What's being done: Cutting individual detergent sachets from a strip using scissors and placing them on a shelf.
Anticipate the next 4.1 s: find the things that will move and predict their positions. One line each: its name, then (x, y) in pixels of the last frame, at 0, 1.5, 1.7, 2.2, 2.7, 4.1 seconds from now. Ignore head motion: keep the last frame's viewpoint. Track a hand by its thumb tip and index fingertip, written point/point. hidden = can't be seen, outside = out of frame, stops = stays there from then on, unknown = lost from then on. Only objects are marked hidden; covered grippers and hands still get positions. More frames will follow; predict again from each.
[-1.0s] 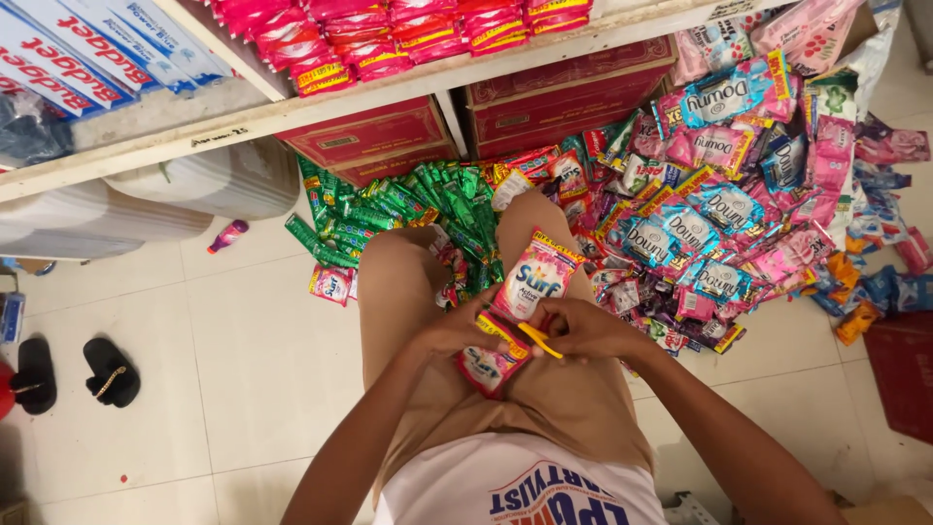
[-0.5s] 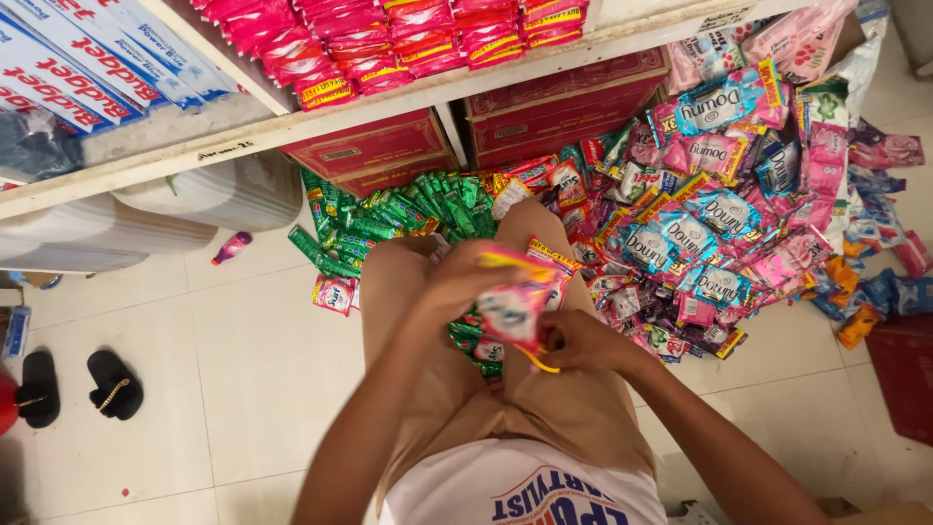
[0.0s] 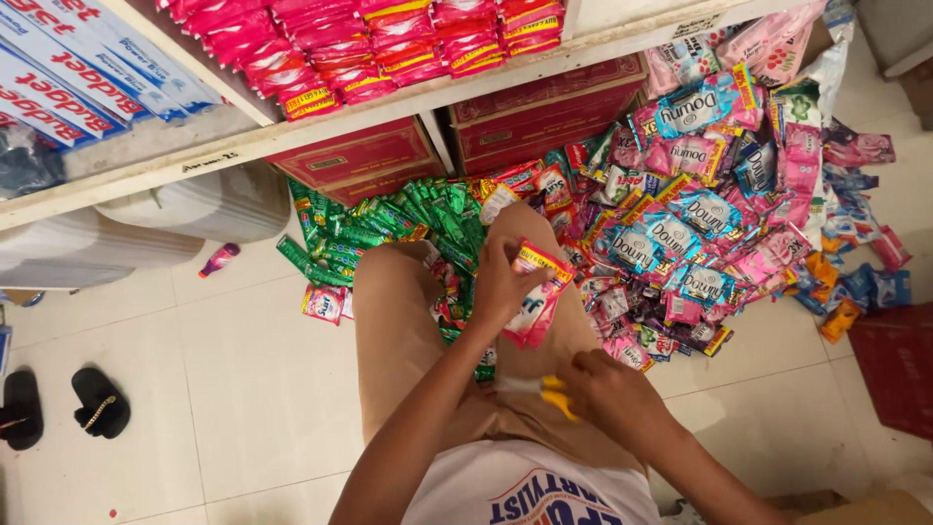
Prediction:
yellow-handled scissors: (544, 388) (542, 394) (529, 414) stops
bunch of pink Surf detergent sachets: (535, 295) (469, 328) (472, 335) (491, 342) (487, 349) (510, 335)
left hand: (550, 269)/(517, 244) (445, 314)/(458, 304) (465, 324)/(462, 311) (496, 355)/(490, 319) (451, 325)/(471, 309) (444, 309)/(466, 306)
right hand: (571, 408)/(560, 375) (549, 370)/(560, 344) (544, 352)/(557, 326) (516, 347)/(527, 336) (507, 357)/(503, 306) (531, 328)/(530, 314)

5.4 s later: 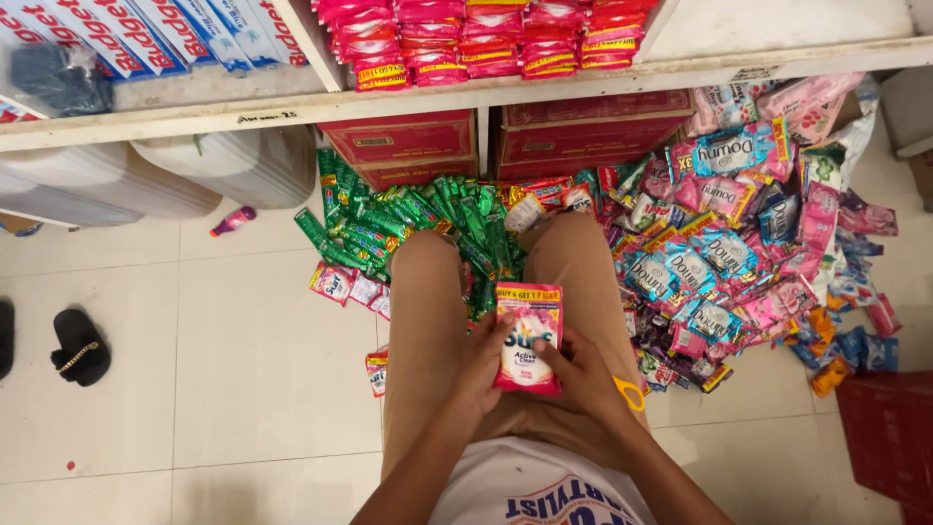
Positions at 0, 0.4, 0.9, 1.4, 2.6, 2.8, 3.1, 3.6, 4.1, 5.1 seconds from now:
bunch of pink Surf detergent sachets: (528, 338) (535, 342) (537, 346) (535, 332) (510, 173) (464, 16) outside hidden hidden hidden
left hand: (508, 317)/(519, 311) (531, 338)/(520, 322) (543, 351)/(529, 326) (524, 322)/(536, 309) (494, 169)/(492, 132) (441, 14)/outside outside outside outside unknown
right hand: (538, 344)/(532, 335) (546, 314)/(542, 308) (545, 325)/(543, 322) (590, 266)/(577, 261) (561, 202)/(555, 193) (561, 174)/(548, 160) (556, 241)/(549, 233) (532, 283)/(530, 270) (538, 293)/(536, 279) (569, 356)/(565, 330)

